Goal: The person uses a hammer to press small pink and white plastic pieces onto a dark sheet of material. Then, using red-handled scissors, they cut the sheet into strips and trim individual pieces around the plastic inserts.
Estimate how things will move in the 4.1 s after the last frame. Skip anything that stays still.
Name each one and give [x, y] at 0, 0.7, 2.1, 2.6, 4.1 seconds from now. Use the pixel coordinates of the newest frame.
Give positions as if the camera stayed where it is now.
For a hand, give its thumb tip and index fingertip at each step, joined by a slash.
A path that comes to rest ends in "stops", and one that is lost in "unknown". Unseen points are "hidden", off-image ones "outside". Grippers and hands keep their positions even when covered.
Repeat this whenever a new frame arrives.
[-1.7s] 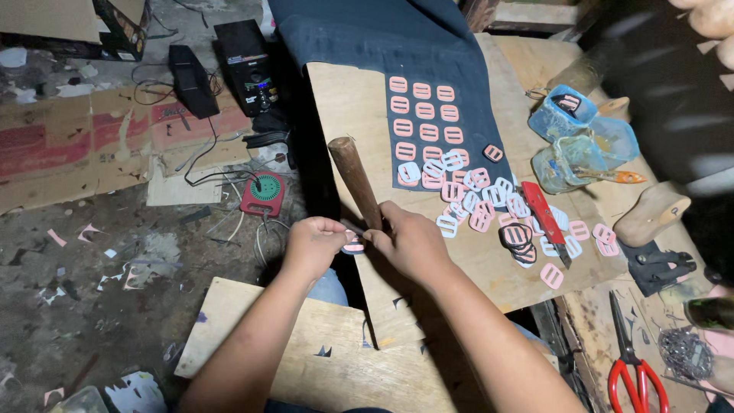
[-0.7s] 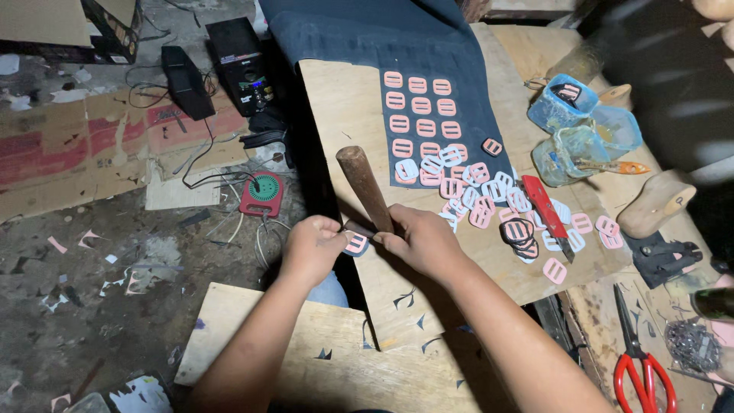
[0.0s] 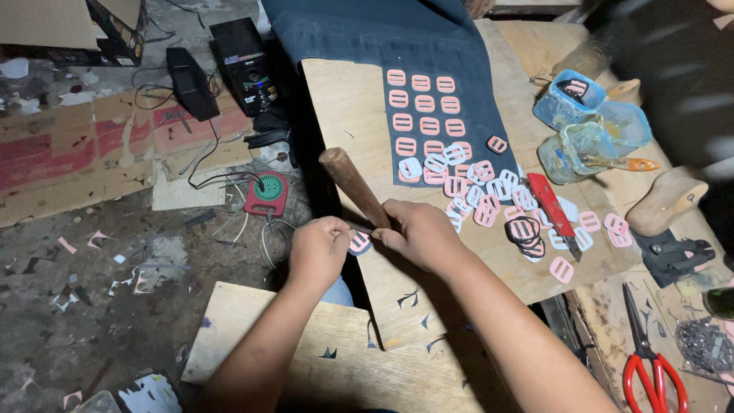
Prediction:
wooden-handled hammer: [359, 193] [363, 183] [359, 179] [364, 174] [351, 169]
pink buckle with dark backing: [359, 242] [357, 233] [354, 228] [353, 224] [353, 218]
left hand: [350, 234]/[346, 235] [347, 226]/[346, 224] [345, 220]/[342, 216] [346, 218]/[341, 215] [342, 210]/[341, 210]
right hand: [375, 235]/[390, 222] [372, 228]/[385, 215] [379, 221]/[390, 207] [378, 218]/[393, 206] [372, 212]/[385, 200]

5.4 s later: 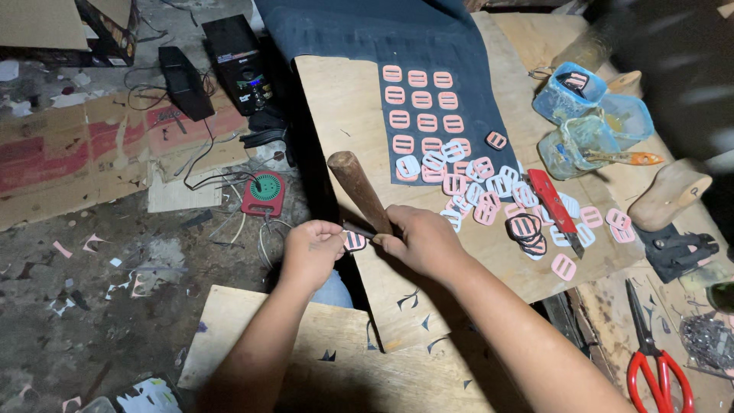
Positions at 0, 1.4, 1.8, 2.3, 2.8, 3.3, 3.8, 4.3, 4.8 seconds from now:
wooden-handled hammer: [364, 197] [358, 194] [349, 185] [353, 186] [341, 184] [339, 192] [537, 257] [562, 404] [493, 366]
pink buckle with dark backing: [354, 240] [353, 241] [353, 241] [351, 240] [350, 238] [352, 240] [378, 245] [462, 324] [437, 295]
left hand: [345, 235]/[343, 232] [340, 233]/[339, 232] [339, 233]/[340, 231] [343, 239]/[342, 235] [346, 237]/[345, 232] [344, 235]/[343, 236] [371, 247]/[368, 242] [462, 321]/[461, 317] [431, 310]/[431, 305]
right hand: [377, 243]/[390, 229] [375, 239]/[386, 226] [370, 232]/[383, 219] [372, 234]/[384, 219] [368, 229]/[375, 212] [368, 233]/[380, 217] [477, 253]/[484, 234] [526, 371]/[538, 336] [480, 360]/[486, 318]

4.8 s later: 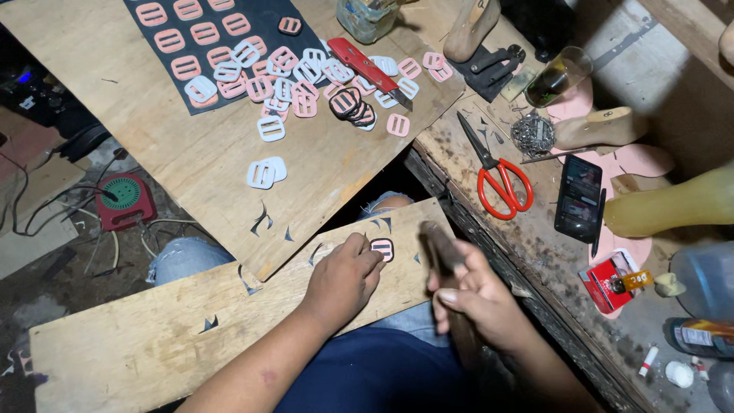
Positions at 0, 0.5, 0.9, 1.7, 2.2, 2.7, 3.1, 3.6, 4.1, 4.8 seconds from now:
wooden-handled hammer: [452, 287] [429, 257] [400, 256] [433, 281] [428, 290] [448, 287] [440, 289] [428, 301] [416, 306] [420, 281]
pink buckle with dark backing: [382, 250] [377, 253] [377, 253] [376, 253] [377, 259] [378, 270] [376, 269] [380, 271] [381, 272] [344, 252]
left hand: [382, 267]/[380, 262] [375, 276]/[377, 264] [375, 273]/[377, 261] [388, 268]/[372, 245] [379, 274]/[375, 248] [383, 284]/[375, 256] [383, 282]/[367, 265] [381, 291]/[367, 280] [378, 284]/[368, 277] [341, 249]/[347, 247]
right hand: [440, 288]/[431, 249] [425, 268]/[415, 255] [407, 265]/[400, 254] [419, 280]/[406, 276] [418, 290]/[408, 287] [445, 279]/[430, 276] [428, 285]/[414, 287] [425, 297]/[412, 308] [419, 308]/[411, 313] [420, 254]/[405, 251]

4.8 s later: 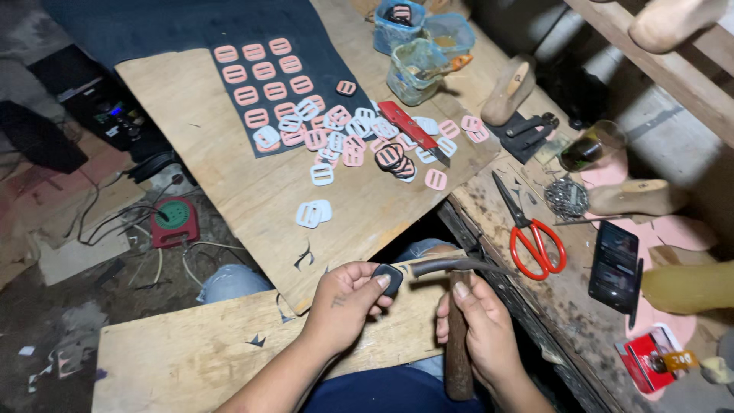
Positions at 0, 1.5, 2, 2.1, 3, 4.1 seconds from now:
wooden-handled hammer: [458, 315] [361, 229] [361, 229] [354, 232] [455, 183] [458, 189]
pink buckle with dark backing: [388, 279] [318, 260] [363, 163] [363, 163] [363, 163] hidden
dark sheet with pink buckles: [224, 32] [224, 32] [224, 32] [224, 32] [224, 32] [203, 43]
pile of loose pink and white buckles: [338, 132] [338, 132] [338, 132] [338, 132] [322, 157] [369, 153]
left hand: [383, 277]/[387, 276] [316, 268]/[319, 260] [269, 201]/[263, 196] [272, 199]/[264, 197] [299, 192]/[287, 170] [252, 153]/[250, 152]
right hand: [458, 290]/[443, 286] [329, 265]/[327, 250] [361, 210]/[365, 197] [354, 244]/[359, 220] [441, 185]/[453, 169] [304, 179]/[295, 147]

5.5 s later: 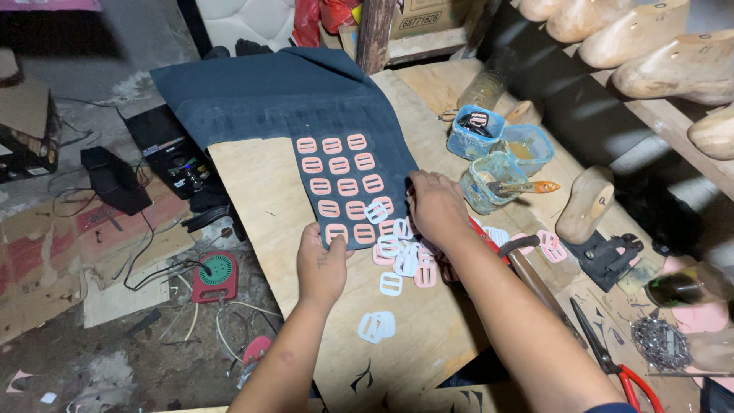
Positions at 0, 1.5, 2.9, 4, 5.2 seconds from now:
pink buckle with dark backing: [409, 187] hidden [480, 250] stops
dark sheet with pink buckles: [307, 120] [310, 120] [307, 116] [300, 95] [298, 144]
pile of loose pink and white buckles: [399, 247] [403, 253] [402, 237] [392, 252] [439, 268]
left hand: [340, 235]/[334, 224] [343, 230]/[334, 216] [326, 180]/[320, 172] [320, 140]/[315, 129] [326, 270]/[326, 263]
right hand: [410, 195]/[410, 174] [416, 217]/[412, 207] [392, 242]/[396, 234] [395, 221]/[404, 197] [386, 252]/[410, 217]

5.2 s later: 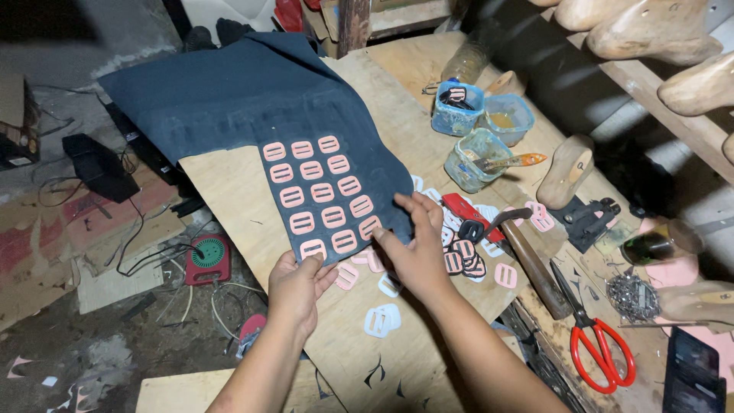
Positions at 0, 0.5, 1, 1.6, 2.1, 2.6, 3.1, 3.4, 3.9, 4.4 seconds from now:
dark sheet with pink buckles: [281, 124] [298, 129] [279, 124] [274, 126] [273, 125] [272, 123] [281, 115] stops
red-handled scissors: [583, 320] [576, 313] [595, 309] [381, 335] [350, 295] [345, 276] [404, 320] [511, 334] [543, 380] [584, 328]
narrow plywood board: [304, 392] [304, 392] [304, 392] [304, 392] [304, 392] [304, 392] [304, 392] [320, 384] [330, 403] [345, 373]
left hand: [318, 253]/[318, 246] [313, 255]/[314, 246] [311, 242]/[317, 238] [316, 242]/[320, 243] [318, 246]/[323, 246] [318, 250]/[323, 250] [307, 257]/[301, 249] [186, 341]/[159, 338] [149, 373]/[128, 381] [137, 363]/[133, 381]
right hand: [377, 232]/[400, 196] [582, 324]/[594, 310] [602, 344]/[625, 326] [404, 331]/[375, 348] [352, 296]/[346, 325] [349, 275]/[341, 304] [390, 350]/[402, 338] [501, 350]/[521, 333] [517, 384]/[536, 381] [554, 339]/[574, 328]

